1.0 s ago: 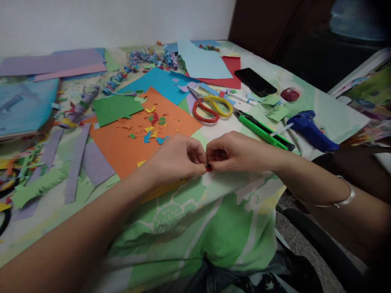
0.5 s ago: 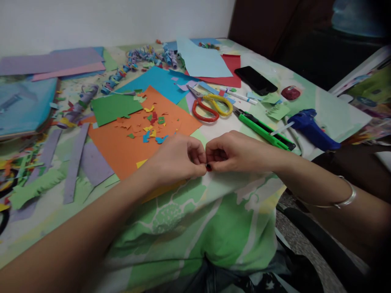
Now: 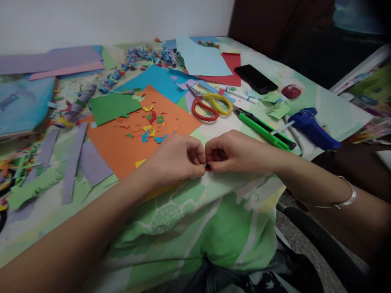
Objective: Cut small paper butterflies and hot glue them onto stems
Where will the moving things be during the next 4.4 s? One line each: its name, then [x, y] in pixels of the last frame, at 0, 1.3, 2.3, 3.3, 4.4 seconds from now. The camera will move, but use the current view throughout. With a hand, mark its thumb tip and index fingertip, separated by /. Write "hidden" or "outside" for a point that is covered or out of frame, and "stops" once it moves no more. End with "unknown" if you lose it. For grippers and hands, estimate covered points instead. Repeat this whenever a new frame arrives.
left hand: [200, 170]/[203, 169] [202, 170]/[204, 169] [136, 90]/[138, 96] [134, 93]/[138, 93] [137, 91]/[144, 95]
right hand: [214, 167]/[216, 168] [215, 166]/[217, 169] [135, 87]/[141, 91] [131, 81]/[136, 85] [127, 72]/[144, 83]

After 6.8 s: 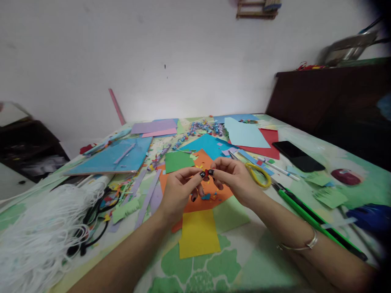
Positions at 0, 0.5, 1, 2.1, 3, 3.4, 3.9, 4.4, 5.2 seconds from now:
red paper butterfly: [207, 173] [206, 175] [206, 170] [206, 173] [240, 143] [225, 156] [220, 160] [213, 178] [211, 180]
blue paper butterfly: [206, 197] [206, 197] [206, 197] [206, 197] [207, 197] [207, 197] [205, 187] [207, 183] hidden
left hand: [207, 174]/[207, 175] [206, 176]/[203, 177] [204, 173]/[202, 171] [205, 173]/[203, 172] [205, 201]/[206, 196] [207, 198]/[206, 198] [206, 183]/[209, 189] [206, 184]/[207, 183] [209, 182]/[205, 184]
right hand: [210, 172]/[214, 173] [207, 173]/[212, 175] [211, 170]/[211, 171] [209, 169]/[211, 172] [243, 145]/[248, 146] [227, 156]/[230, 156] [222, 160]/[225, 159] [215, 178]/[215, 173] [213, 182]/[211, 179]

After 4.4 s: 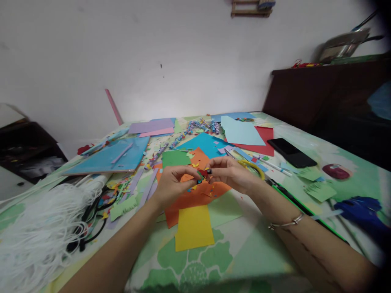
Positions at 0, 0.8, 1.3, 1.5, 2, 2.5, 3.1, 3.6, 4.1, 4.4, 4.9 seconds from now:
red paper butterfly: [205, 174] [203, 176] [197, 174] [198, 175] [177, 175] [169, 176] [161, 178] stops
blue paper butterfly: [200, 180] hidden hidden hidden hidden hidden [159, 184] stops
left hand: [200, 181]/[201, 179] [203, 179]/[199, 181] [199, 173]/[194, 176] [199, 174]/[195, 178] [177, 177]/[174, 178] [169, 184]/[163, 181] [158, 172]/[157, 173] [201, 183]/[200, 183] [193, 183]/[197, 186] [190, 182]/[191, 180] [185, 163]/[184, 168]
right hand: [209, 175]/[209, 170] [207, 179]/[205, 176] [196, 182]/[198, 178] [197, 182]/[202, 180] [210, 168]/[210, 168] [217, 196]/[214, 207] [206, 192]/[202, 191] [199, 182]/[202, 189] [197, 179]/[203, 189] [197, 175]/[204, 185] [191, 180]/[195, 180]

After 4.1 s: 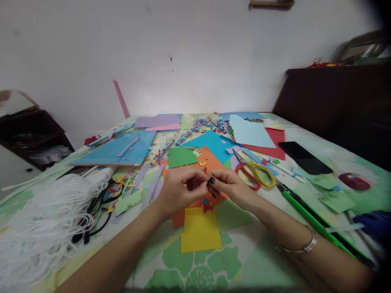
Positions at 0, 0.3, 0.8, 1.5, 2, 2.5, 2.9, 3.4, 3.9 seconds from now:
left hand: [203, 183]/[207, 187] [199, 182]/[201, 180] [197, 162]/[195, 167] [97, 125]/[107, 134] [170, 183]/[176, 181] [174, 184]/[178, 187] [169, 168]/[173, 167] [186, 202]/[192, 213] [177, 207]/[191, 212]
right hand: [209, 179]/[213, 190] [209, 176]/[214, 186] [202, 181]/[205, 180] [178, 173]/[183, 164] [165, 172]/[172, 166] [183, 165]/[190, 163] [194, 164]/[198, 161] [191, 193]/[196, 193] [212, 203]/[211, 208]

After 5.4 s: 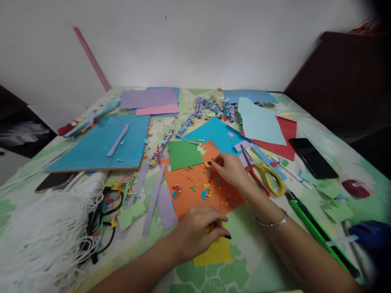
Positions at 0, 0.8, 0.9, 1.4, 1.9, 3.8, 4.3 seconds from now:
yellow paper butterfly: [208, 164] [213, 168] [215, 169] [208, 179] [213, 186] [250, 241] [254, 233]
left hand: [229, 229]/[229, 226] [186, 171]/[187, 169] [184, 170]/[186, 171] [205, 214]/[204, 210] [200, 220]/[205, 205] [222, 229]/[224, 230] [243, 225]/[238, 219]
right hand: [212, 162]/[214, 164] [217, 166]/[216, 165] [218, 167]/[217, 166] [215, 178]/[215, 173] [219, 184]/[217, 180] [257, 240]/[253, 233] [262, 232]/[258, 225]

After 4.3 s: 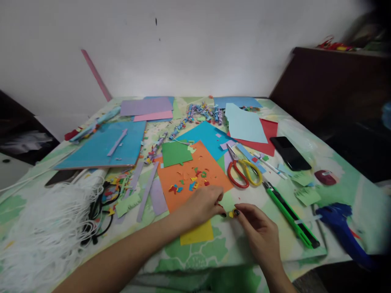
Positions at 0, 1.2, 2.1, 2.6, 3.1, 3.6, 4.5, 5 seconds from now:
blue hot glue gun: [339, 225] [339, 225] [367, 245] outside [270, 258] stops
orange paper butterfly: hidden [220, 205] [220, 199] [229, 222] stops
left hand: [225, 210]/[219, 205] [216, 221]/[224, 217] [220, 227]/[223, 207] [229, 250]/[228, 223] [227, 266]/[227, 232] [225, 267]/[226, 232] [219, 263]/[225, 231] [219, 264]/[226, 233]
right hand: [236, 212]/[235, 208] [286, 216]/[282, 208] unknown

